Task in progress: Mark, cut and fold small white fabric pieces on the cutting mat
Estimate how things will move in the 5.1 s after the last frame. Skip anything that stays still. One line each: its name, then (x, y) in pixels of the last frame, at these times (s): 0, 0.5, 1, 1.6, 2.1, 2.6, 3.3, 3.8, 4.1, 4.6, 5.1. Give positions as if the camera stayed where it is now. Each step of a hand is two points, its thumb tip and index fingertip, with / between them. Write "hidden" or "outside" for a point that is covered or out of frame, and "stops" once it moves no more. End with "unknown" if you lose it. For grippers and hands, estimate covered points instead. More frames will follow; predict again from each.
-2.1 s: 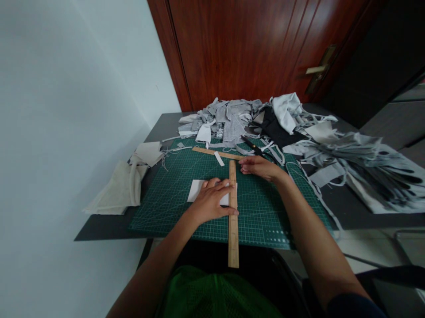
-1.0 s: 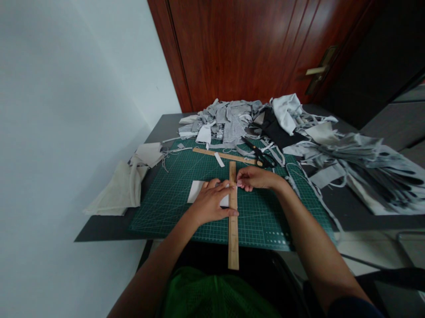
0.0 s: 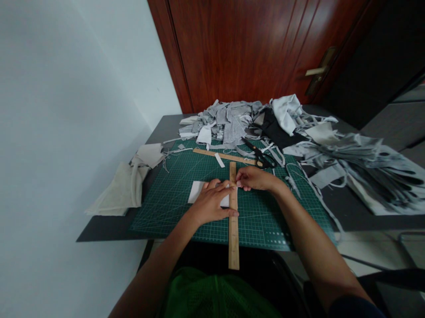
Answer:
wooden ruler: (234, 212) (234, 212) (234, 212) (234, 212) (234, 212) (234, 212) (234, 212) (224, 218) (214, 204) (206, 168) (213, 159)
pink tailor's chalk: (239, 184) (240, 188) (242, 197) (239, 183) (239, 184) (240, 196) hidden hidden hidden hidden (246, 170)
left hand: (239, 216)/(237, 190) (238, 216)/(238, 191) (238, 217)/(237, 194) (238, 216)/(237, 190) (238, 216)/(237, 190) (238, 216)/(237, 193) (226, 201)/(229, 189) (213, 198)/(215, 190) (209, 194)/(213, 185) (174, 178)/(184, 178) (218, 201)/(218, 183)
right hand: (238, 186)/(238, 184) (238, 190)/(238, 189) (240, 202)/(239, 197) (238, 186)/(238, 183) (238, 185)/(238, 184) (238, 200)/(238, 198) (242, 169)/(236, 167) (237, 181)/(228, 179) (236, 172)/(236, 172) (238, 161)/(238, 160) (263, 160)/(259, 155)

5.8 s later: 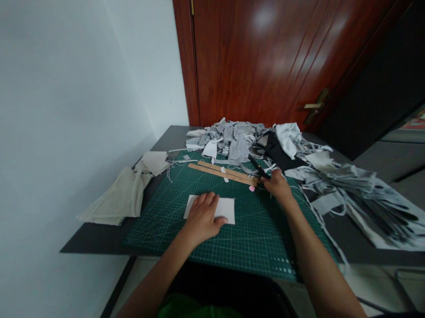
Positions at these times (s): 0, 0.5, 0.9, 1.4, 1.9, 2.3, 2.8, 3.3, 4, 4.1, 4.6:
white rectangular fabric piece: (210, 208) (216, 205) (215, 193) (215, 190) (217, 188) (216, 184) (208, 179) (201, 181) stops
black scissors: (261, 171) (256, 171) (255, 170) (257, 170) (261, 172) (255, 170) (234, 178) (229, 182) (227, 184) stops
left hand: (224, 219)/(219, 199) (227, 216)/(224, 201) (230, 185)/(230, 186) (227, 178)/(227, 181) (225, 173)/(225, 178) (222, 170)/(221, 174) (213, 162)/(213, 169) (209, 164)/(209, 169) stops
right hand: (262, 178)/(271, 173) (260, 170)/(262, 171) (254, 178)/(257, 168) (252, 177)/(258, 170) (261, 170)/(263, 173) (263, 166)/(250, 169) (238, 189)/(231, 174) (237, 198)/(229, 183) (234, 201)/(224, 185) stops

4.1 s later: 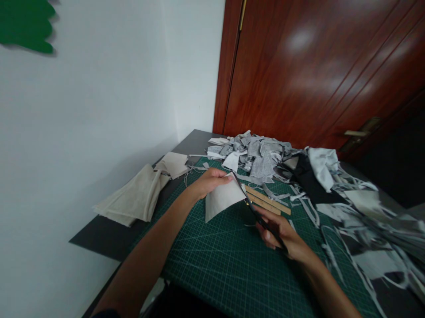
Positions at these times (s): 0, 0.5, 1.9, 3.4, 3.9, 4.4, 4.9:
right hand: (262, 232)/(247, 206) (261, 232)/(246, 206) (257, 235)/(246, 207) (255, 233)/(246, 207) (256, 233)/(246, 207) (252, 234)/(245, 206) (250, 233)/(244, 207)

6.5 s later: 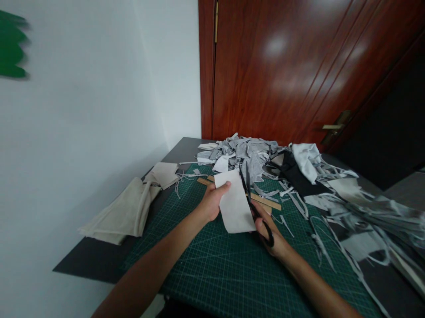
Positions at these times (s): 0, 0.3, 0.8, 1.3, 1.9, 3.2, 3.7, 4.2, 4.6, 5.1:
right hand: (256, 218)/(244, 199) (251, 218)/(239, 202) (246, 224)/(235, 203) (243, 224)/(234, 204) (243, 224)/(235, 205) (240, 224)/(234, 205) (240, 223)/(234, 205) (242, 222)/(238, 203) stops

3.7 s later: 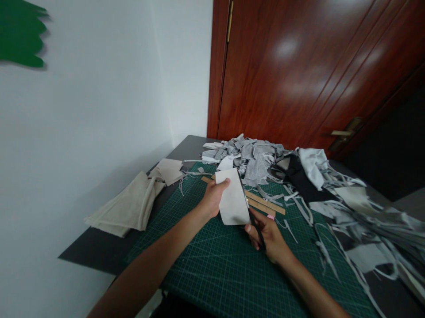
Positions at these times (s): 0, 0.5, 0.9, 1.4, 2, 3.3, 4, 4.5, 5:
black scissors: (249, 208) (253, 208) (253, 208) (252, 208) (252, 208) (265, 199) (285, 203) (283, 203) (287, 203)
left hand: (234, 179)/(232, 183) (239, 183)/(237, 187) (239, 184)/(236, 188) (238, 184)/(236, 187) (238, 183)/(235, 187) (237, 182)/(236, 185) (227, 179)/(233, 180) (219, 176)/(228, 177) (222, 177)/(238, 180)
right hand: (244, 224)/(238, 205) (246, 223)/(242, 204) (247, 225)/(243, 204) (246, 225)/(243, 204) (247, 224)/(242, 205) (258, 208)/(259, 197) (290, 213)/(285, 203) (289, 215)/(283, 205) (255, 209)/(253, 205)

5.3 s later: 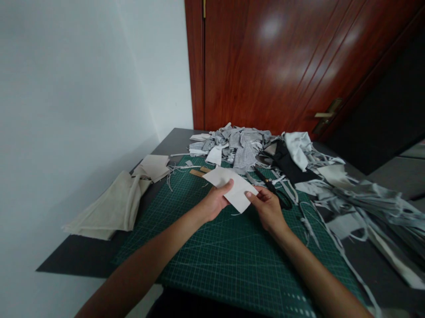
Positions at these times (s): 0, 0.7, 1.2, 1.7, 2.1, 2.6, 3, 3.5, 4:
white rectangular fabric piece: (231, 187) (230, 184) (225, 181) (234, 193) (241, 199) (244, 198) (242, 204) stops
left hand: (234, 179)/(237, 180) (234, 181)/(236, 181) (222, 172)/(219, 169) (239, 189)/(238, 186) (253, 204)/(254, 198) (245, 195)/(242, 183) (244, 195)/(243, 192) (243, 194)/(241, 200) (243, 194)/(239, 203)
right hand: (246, 193)/(247, 190) (247, 193)/(245, 186) (249, 194)/(249, 181) (251, 194)/(250, 197) (251, 191)/(250, 197) (255, 192)/(255, 196) (250, 197)/(250, 199) stops

